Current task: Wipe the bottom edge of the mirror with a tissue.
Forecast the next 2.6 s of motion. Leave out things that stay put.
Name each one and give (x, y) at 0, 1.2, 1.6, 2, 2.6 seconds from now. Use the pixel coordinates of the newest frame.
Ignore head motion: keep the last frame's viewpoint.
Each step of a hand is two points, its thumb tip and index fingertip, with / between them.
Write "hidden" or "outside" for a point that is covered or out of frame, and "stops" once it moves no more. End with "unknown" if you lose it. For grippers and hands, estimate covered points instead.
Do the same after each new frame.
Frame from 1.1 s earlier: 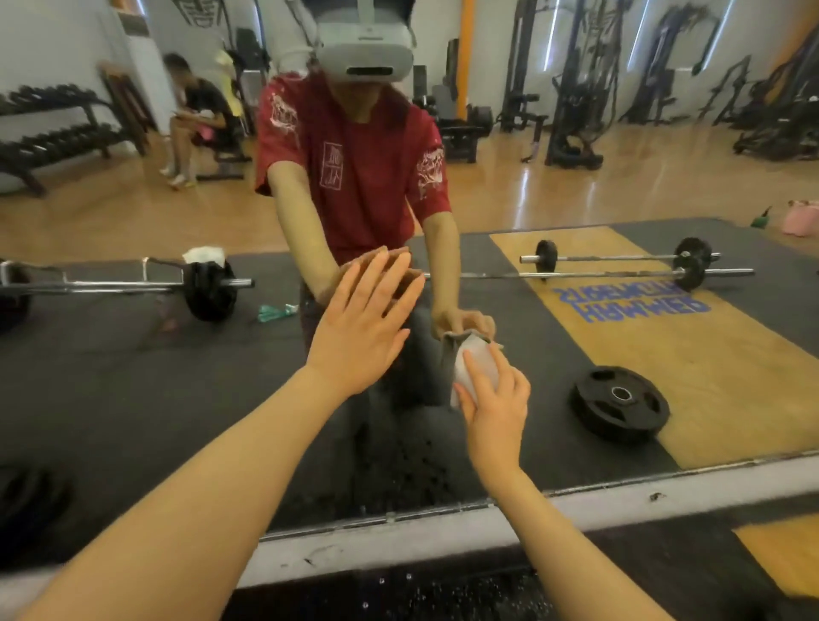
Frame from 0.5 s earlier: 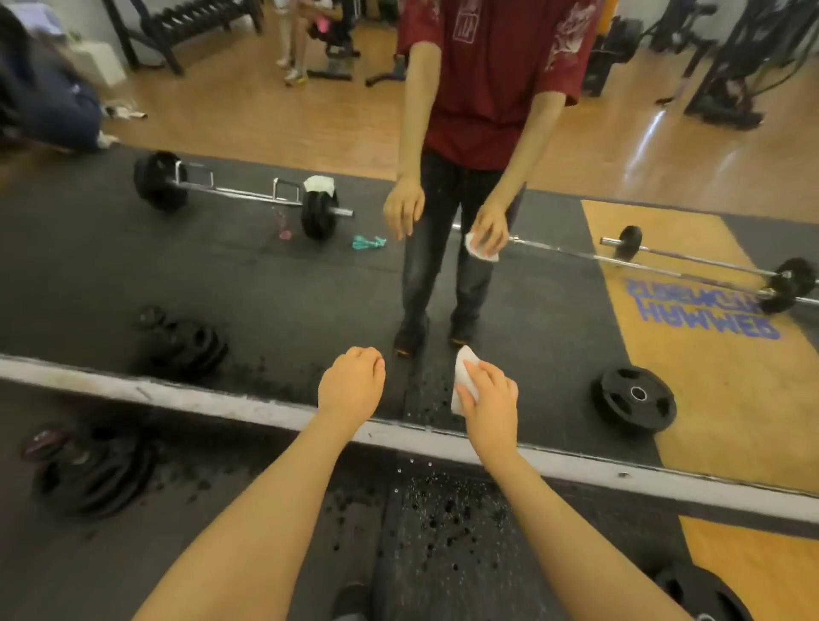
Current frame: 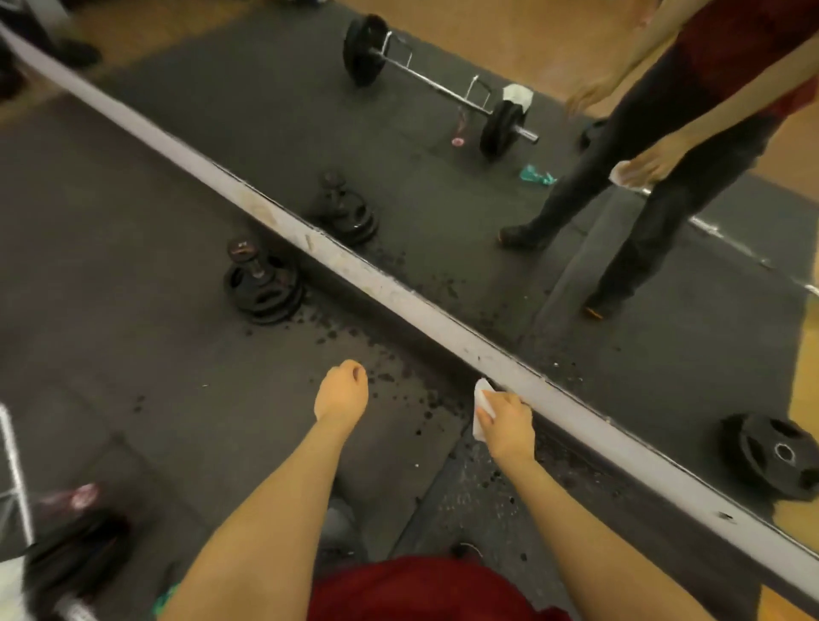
white folded tissue: (482, 407) (203, 232) (189, 219) (175, 202) (234, 235)
left hand: (356, 367)/(358, 371) (47, 271)/(55, 280) (49, 199)/(58, 210) (94, 164)/(105, 170) (196, 213)/(205, 209)
right hand: (482, 409)/(488, 397) (197, 221)/(207, 232) (185, 213)/(199, 218) (174, 199)/(182, 205) (224, 242)/(233, 238)

